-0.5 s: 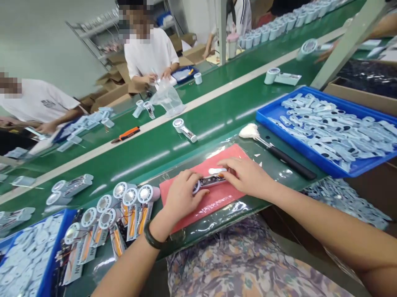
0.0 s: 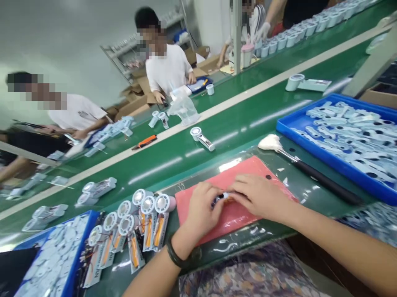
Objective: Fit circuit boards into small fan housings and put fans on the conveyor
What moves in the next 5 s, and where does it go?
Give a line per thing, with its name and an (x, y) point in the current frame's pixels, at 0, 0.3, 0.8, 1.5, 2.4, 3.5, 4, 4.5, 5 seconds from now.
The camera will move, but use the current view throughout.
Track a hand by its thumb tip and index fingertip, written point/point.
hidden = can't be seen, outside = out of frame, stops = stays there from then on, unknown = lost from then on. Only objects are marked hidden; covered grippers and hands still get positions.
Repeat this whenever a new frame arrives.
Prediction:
light blue handheld fan: (220, 199) (230, 198) (231, 204) (230, 203) (189, 142) (196, 140) stops
light blue handheld fan: (99, 187) (99, 187) (99, 187) (99, 187) (99, 187) (210, 192) (213, 196) (219, 197) (226, 204)
small oval cover plate: (224, 196) (232, 198) (233, 204) (232, 201) hidden hidden hidden hidden hidden
small oval cover plate: hidden hidden hidden hidden hidden (245, 175) (218, 193) (223, 196) (229, 204)
left hand: (223, 196)/(225, 194) (227, 206)/(228, 204) (230, 211)/(231, 200) (226, 207)/(230, 200) (175, 151)/(186, 143) (203, 191)/(207, 184) (219, 197)/(222, 193) (220, 199)/(222, 196) (224, 210)/(227, 204)
right hand: (229, 192)/(229, 196) (230, 199)/(223, 191) (234, 210)/(223, 198) (235, 206)/(224, 198) (293, 121)/(305, 130) (249, 175)/(242, 175) (226, 194)/(225, 196) (226, 194)/(222, 194) (229, 208)/(218, 199)

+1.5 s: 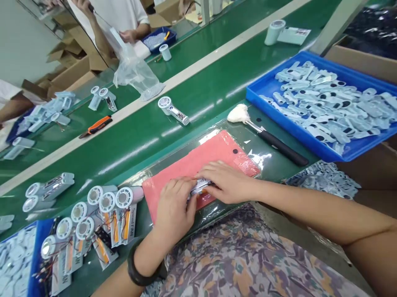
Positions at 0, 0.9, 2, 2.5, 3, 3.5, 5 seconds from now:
light blue handheld fan: (197, 187) (151, 124) stops
light blue handheld fan: (50, 186) (50, 186) (175, 181) (177, 186) (184, 185) (193, 191) (131, 131)
light blue handheld fan: (38, 204) (38, 204) (38, 204) (38, 204) (38, 204) (38, 204) (71, 171)
small oval cover plate: hidden hidden (213, 156) (185, 180) (191, 181) (197, 187) hidden
left hand: (193, 192)/(197, 184) (133, 137)/(147, 126) (169, 180)/(173, 172) (186, 184)/(189, 178) (188, 184)/(190, 182) (192, 196)/(195, 188) (68, 176)/(69, 173)
right hand: (203, 189)/(193, 182) (260, 90)/(271, 100) (216, 155)/(209, 156) (193, 179)/(193, 180) (194, 179)/(190, 179) (198, 192)/(187, 184) (242, 105)/(240, 102)

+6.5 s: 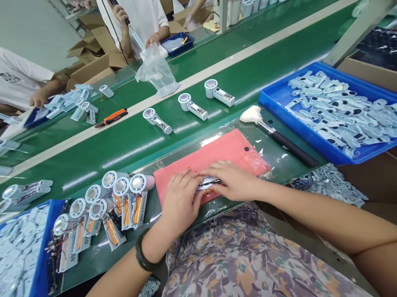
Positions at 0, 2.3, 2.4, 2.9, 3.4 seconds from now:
light blue handheld fan: (206, 182) (148, 125) stops
light blue handheld fan: (26, 190) (44, 185) (69, 182) (201, 167) (197, 170)
small oval cover plate: hidden (226, 148) (225, 148) (217, 153) (200, 168)
left hand: (201, 188)/(205, 180) (46, 173)/(50, 180) unknown
right hand: (208, 187)/(198, 177) (226, 148)/(226, 149) (228, 148)/(226, 149) (222, 156)/(216, 154) (202, 167)/(201, 170)

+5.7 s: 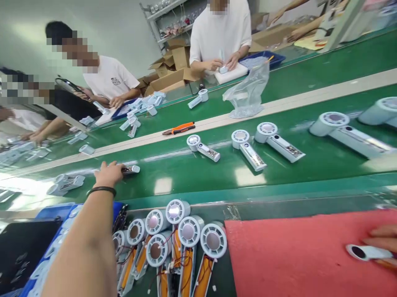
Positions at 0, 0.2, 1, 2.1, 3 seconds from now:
light blue handheld fan: (124, 171) (150, 155) (325, 266) (333, 286) (266, 217)
small oval cover plate: hidden (363, 246) (344, 266) outside hidden
left hand: (134, 167)/(130, 169) (155, 161)/(153, 158) (352, 289)/(344, 263) outside/(348, 293) (260, 217)/(267, 214)

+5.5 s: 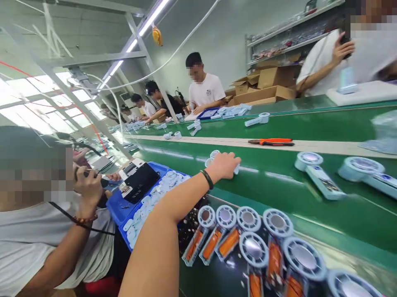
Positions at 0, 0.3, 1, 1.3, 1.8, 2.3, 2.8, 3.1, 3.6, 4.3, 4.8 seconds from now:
light blue handheld fan: (222, 166) (282, 184) (356, 196) hidden hidden hidden hidden hidden hidden (290, 168) (292, 166)
light blue handheld fan: (216, 156) (273, 165) (318, 180) (349, 191) (349, 191) (349, 191) (349, 191) (349, 191) (349, 191) (349, 191) (365, 193)
left hand: (227, 171)/(233, 164) (292, 191)/(305, 185) (327, 191)/(308, 185) unknown

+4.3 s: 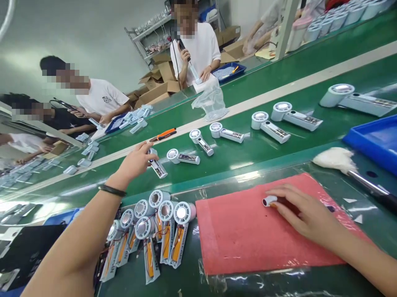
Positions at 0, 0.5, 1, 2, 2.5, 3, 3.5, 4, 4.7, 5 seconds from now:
light blue handheld fan: (183, 157) (187, 160) (231, 212) (262, 249) (252, 244) (206, 173) (192, 146) stops
open fan housing with orange battery: (166, 229) (166, 229) (166, 229) (166, 229) (166, 229) (166, 229) (166, 229) (167, 231) (251, 244) (267, 232)
black circuit board: hidden hidden hidden hidden hidden hidden hidden hidden (224, 272) (247, 262)
small oval cover plate: (270, 200) (269, 201) (272, 194) (263, 247) (257, 246) hidden hidden hidden hidden hidden
left hand: (151, 163)/(159, 162) (178, 161)/(182, 147) (215, 209)/(213, 197) (258, 261)/(257, 249) (251, 255)/(255, 242) (200, 172)/(207, 172) (164, 178)/(168, 170) (156, 254)/(154, 251) (228, 274)/(218, 249) (257, 262)/(243, 233)
right hand: (274, 201)/(265, 198) (277, 202)/(270, 199) (276, 202)/(268, 196) (263, 259)/(248, 234) (259, 252)/(245, 231) (272, 239)/(261, 220) (196, 212)/(188, 198) (172, 221)/(164, 207) (250, 227)/(229, 197) (265, 216)/(245, 197)

